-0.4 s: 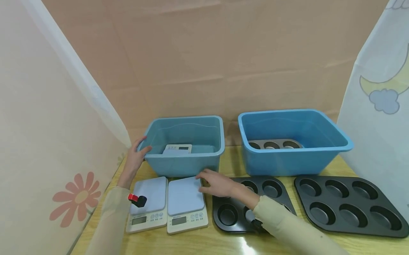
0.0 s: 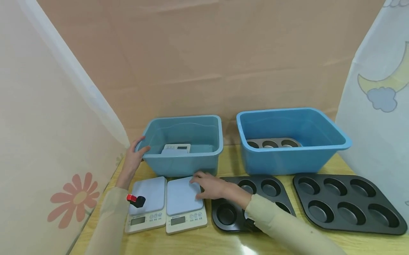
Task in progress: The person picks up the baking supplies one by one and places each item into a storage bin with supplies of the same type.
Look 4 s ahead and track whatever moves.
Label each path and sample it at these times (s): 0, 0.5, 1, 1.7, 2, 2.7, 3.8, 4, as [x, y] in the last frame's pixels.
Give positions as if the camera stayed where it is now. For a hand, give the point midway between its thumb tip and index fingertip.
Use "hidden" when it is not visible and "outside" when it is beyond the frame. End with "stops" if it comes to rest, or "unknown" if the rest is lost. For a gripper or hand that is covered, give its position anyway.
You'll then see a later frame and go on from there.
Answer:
white digital kitchen scale: [185, 205] [185, 205] [186, 205] [187, 212] [187, 211] [186, 206] [183, 182] [183, 178]
right hand: [195, 193] [198, 199] [196, 189] [201, 196] [199, 194] [197, 187] [194, 164] [195, 159]

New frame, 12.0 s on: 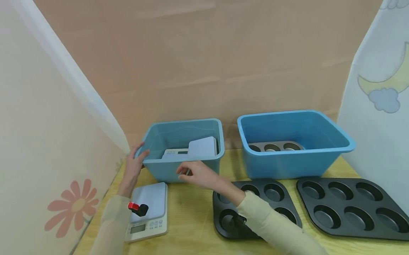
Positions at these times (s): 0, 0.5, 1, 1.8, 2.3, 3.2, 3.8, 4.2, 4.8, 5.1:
white digital kitchen scale: [148, 211] [148, 211] [148, 211] [148, 211] [150, 211] [167, 217] [170, 219] [171, 215] [171, 209] [173, 205]
right hand: [179, 177] [175, 180] [171, 184] [162, 191] [164, 193] [182, 200] [188, 201] [186, 197] [183, 189] [184, 186]

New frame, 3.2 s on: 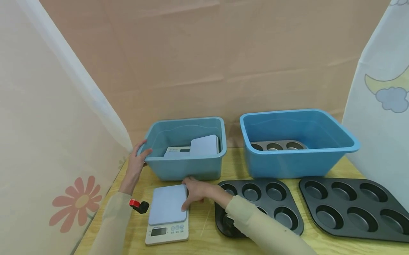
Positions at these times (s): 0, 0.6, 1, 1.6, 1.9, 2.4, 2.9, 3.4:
white digital kitchen scale: [168, 214] [171, 216] [172, 213] [172, 206] [174, 203] [173, 195] [170, 181] [168, 166]
right hand: [183, 198] [189, 199] [188, 195] [185, 187] [185, 184] [186, 177] [188, 162] [189, 147]

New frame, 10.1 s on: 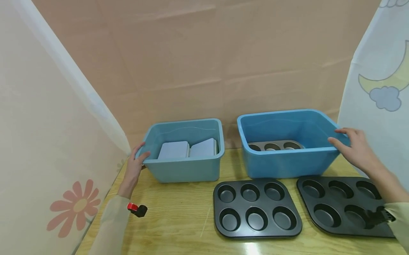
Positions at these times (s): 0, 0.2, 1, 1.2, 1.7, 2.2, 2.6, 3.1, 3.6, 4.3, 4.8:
left hand: [147, 148] [146, 147] [132, 160] [136, 165] [175, 176] [199, 179] [213, 183] [225, 191] [227, 195] [228, 194] [231, 192]

